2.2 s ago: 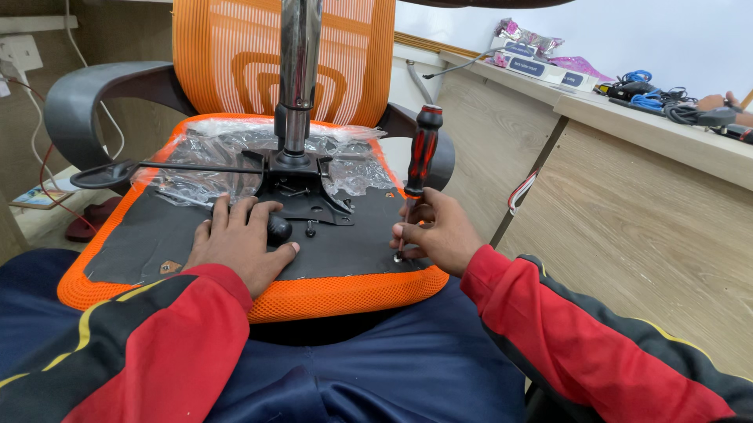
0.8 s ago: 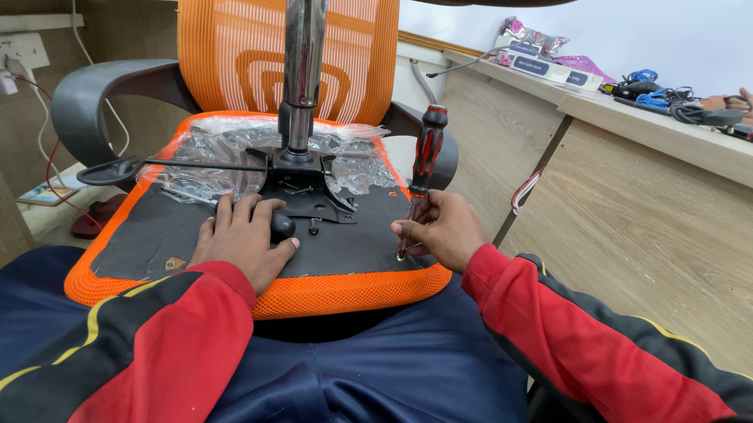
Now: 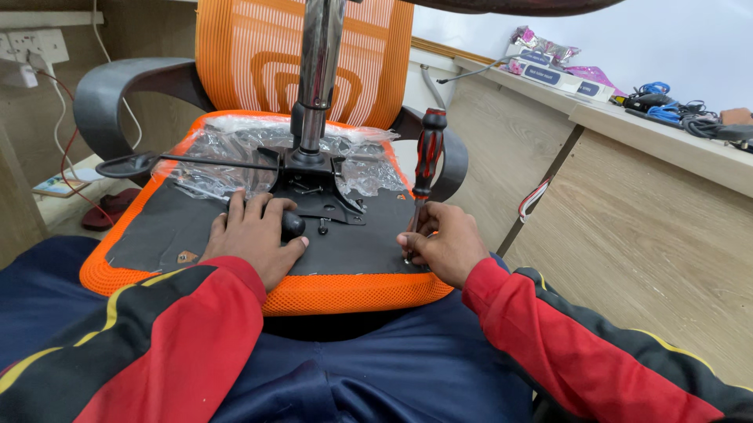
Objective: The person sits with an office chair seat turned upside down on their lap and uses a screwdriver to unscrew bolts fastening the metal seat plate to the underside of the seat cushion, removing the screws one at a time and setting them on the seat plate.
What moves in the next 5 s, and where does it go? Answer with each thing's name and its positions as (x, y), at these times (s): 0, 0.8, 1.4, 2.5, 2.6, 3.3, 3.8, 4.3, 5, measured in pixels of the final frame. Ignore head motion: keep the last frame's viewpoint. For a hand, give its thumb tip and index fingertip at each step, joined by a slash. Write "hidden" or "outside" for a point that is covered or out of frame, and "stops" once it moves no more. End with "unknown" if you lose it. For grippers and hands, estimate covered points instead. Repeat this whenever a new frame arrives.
red and black screwdriver: (425, 174) (422, 186) (426, 185) (432, 182) (434, 180) (434, 176) (435, 178) (345, 164) (329, 181)
dark-headed metal bolt: (322, 227) (322, 227) hidden hidden hidden (197, 248) (191, 241) (195, 253) hidden
left hand: (304, 242)/(288, 204) (287, 234)/(273, 203) (357, 246)/(373, 242) (351, 242)/(349, 239) (339, 238)/(335, 237) (199, 227)/(188, 233) (186, 216)/(190, 227) (204, 231)/(201, 241) (181, 231)/(169, 237)
right hand: (403, 235)/(411, 236) (412, 224)/(410, 225) (412, 227)/(410, 226) (417, 228)/(416, 225) (418, 228)/(416, 224) (416, 223)/(416, 219) (418, 223)/(417, 220) (310, 208)/(311, 205) (287, 224)/(288, 223)

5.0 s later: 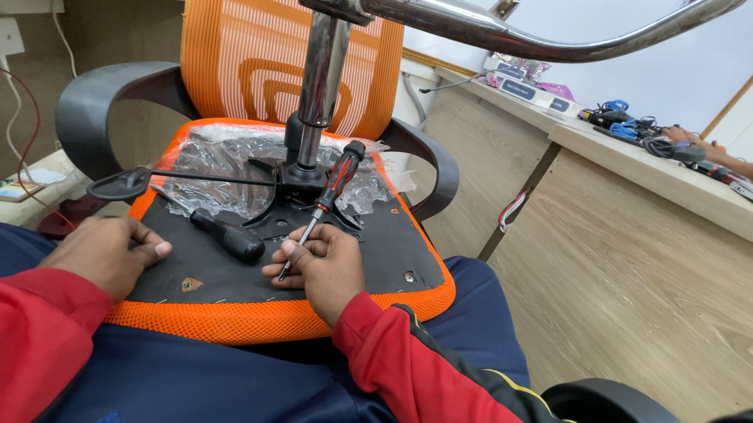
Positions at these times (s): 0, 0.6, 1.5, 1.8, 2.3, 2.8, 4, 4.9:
red and black screwdriver: (328, 197) (356, 205) (347, 199) (346, 198) (345, 198) (344, 198) (341, 189) (340, 191)
dark-headed metal bolt: hidden hidden (234, 270) (238, 252) (229, 266) (228, 268) (227, 271) (200, 212)
left hand: (168, 248)/(154, 254) (215, 242)/(201, 243) (236, 277)/(246, 260) (226, 274)/(248, 267) (234, 272)/(243, 256) (237, 276)/(238, 258) (238, 282)/(238, 261) (199, 211)/(190, 200)
right hand: (287, 242)/(288, 239) (319, 236)/(319, 236) (313, 238)/(313, 236) (314, 237)/(314, 235) (313, 237)/(314, 235) stops

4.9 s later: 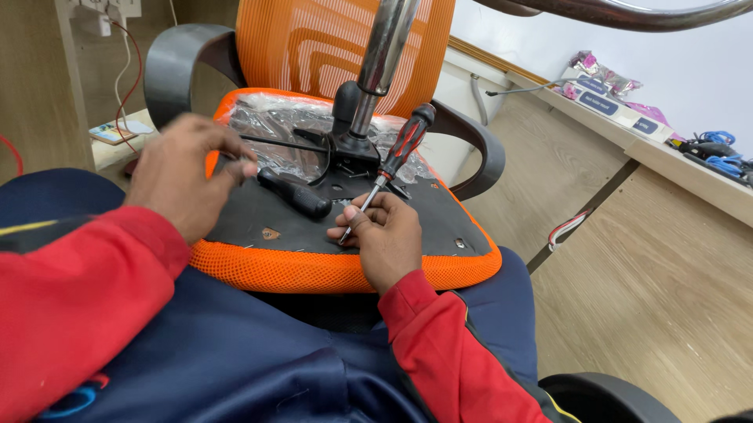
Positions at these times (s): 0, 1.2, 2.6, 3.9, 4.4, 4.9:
red and black screwdriver: (389, 169) (391, 175) (390, 177) (349, 119) (353, 131) (333, 120)
dark-headed metal bolt: (254, 168) (172, 101) (275, 237) (287, 230) (283, 228) (290, 228)
left hand: (254, 167)/(246, 155) (167, 79)/(182, 95) (280, 236)/(279, 225) (293, 244)/(297, 197) (292, 244)/(297, 198) (294, 245)/(289, 212)
right hand: (352, 208)/(352, 206) (360, 210)/(356, 212) (356, 215)/(355, 216) (296, 186)/(297, 176) (302, 185)/(302, 178) (293, 187)/(299, 183)

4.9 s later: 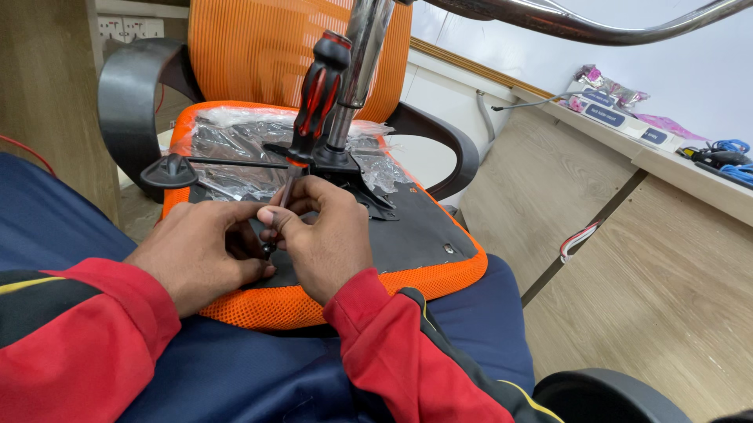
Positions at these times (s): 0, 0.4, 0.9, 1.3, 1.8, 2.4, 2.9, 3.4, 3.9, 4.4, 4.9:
red and black screwdriver: (304, 139) (306, 141) (300, 136) (304, 139) (290, 135) (291, 135) (303, 143) (299, 141) (320, 153) (284, 136) (266, 136)
left hand: (272, 268)/(267, 233) (274, 267)/(276, 203) (270, 267)/(266, 220) (268, 268)/(254, 164) (271, 268)/(259, 169) (271, 268)/(270, 178) (272, 269)/(269, 189) (270, 266)/(271, 195) (267, 269)/(265, 204) (272, 266)/(272, 197) (271, 265)/(264, 205)
right hand: (266, 209)/(273, 204) (278, 198)/(269, 181) (264, 203)/(275, 193) (266, 206)/(279, 195) (263, 213)/(276, 198) (264, 199)/(271, 182) (286, 203)/(273, 187) (269, 206)/(267, 201) (270, 209)/(264, 203) (271, 203)/(258, 193) (268, 213)/(258, 195)

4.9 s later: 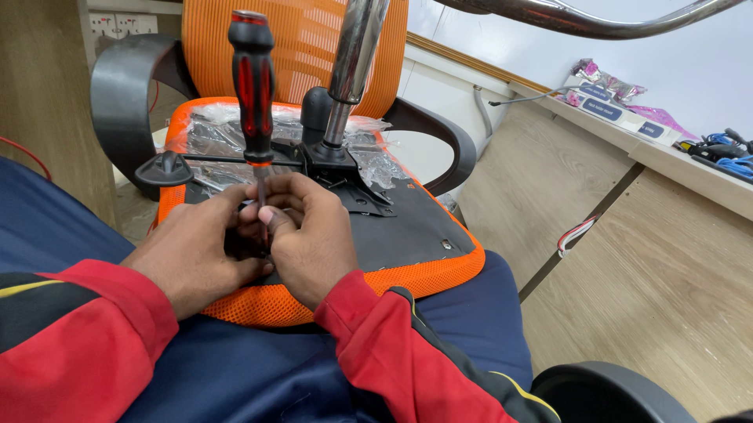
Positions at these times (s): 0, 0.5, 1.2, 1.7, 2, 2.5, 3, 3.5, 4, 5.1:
red and black screwdriver: (258, 132) (280, 135) (294, 139) (290, 140) (289, 140) (287, 138) (276, 137) (291, 142) (276, 134) (286, 143)
left hand: (265, 261)/(258, 201) (268, 257)/(264, 199) (265, 263)/(267, 188) (264, 261)/(267, 190) (259, 261)/(263, 186) (263, 262)/(265, 189) (266, 266)/(266, 192) (265, 264)/(259, 200) (261, 260)/(264, 185) (263, 258)/(270, 198)
right hand: (261, 209)/(250, 191) (261, 213)/(255, 183) (261, 203)/(254, 188) (259, 209)/(267, 198) (253, 211)/(268, 201) (260, 202)/(259, 186) (259, 207)/(262, 191) (267, 211)/(256, 192) (257, 200)/(251, 188) (259, 212)/(269, 202)

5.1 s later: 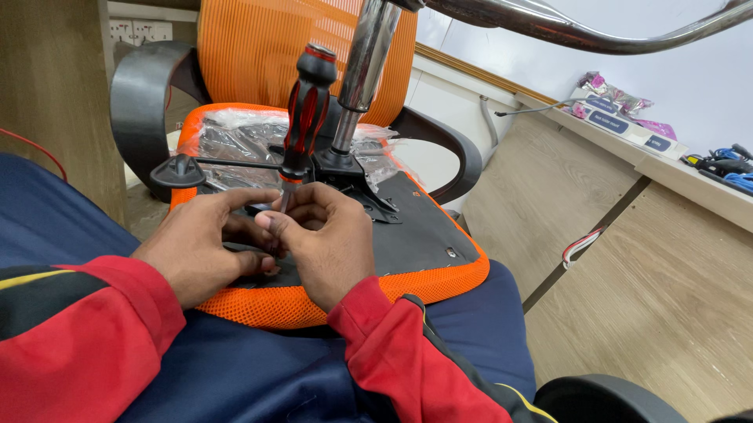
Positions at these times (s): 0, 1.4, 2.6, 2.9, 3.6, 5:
red and black screwdriver: (296, 150) (316, 162) (295, 156) (292, 155) (294, 154) (296, 146)
left hand: (270, 263)/(278, 204) (287, 266)/(269, 214) (276, 269)/(274, 215) (275, 267)/(274, 219) (273, 270)/(275, 223) (269, 264)/(266, 214)
right hand: (268, 217)/(278, 208) (276, 215)/(269, 197) (264, 216)/(275, 203) (273, 209)/(270, 194) (272, 212)/(275, 206) (271, 212)/(261, 185)

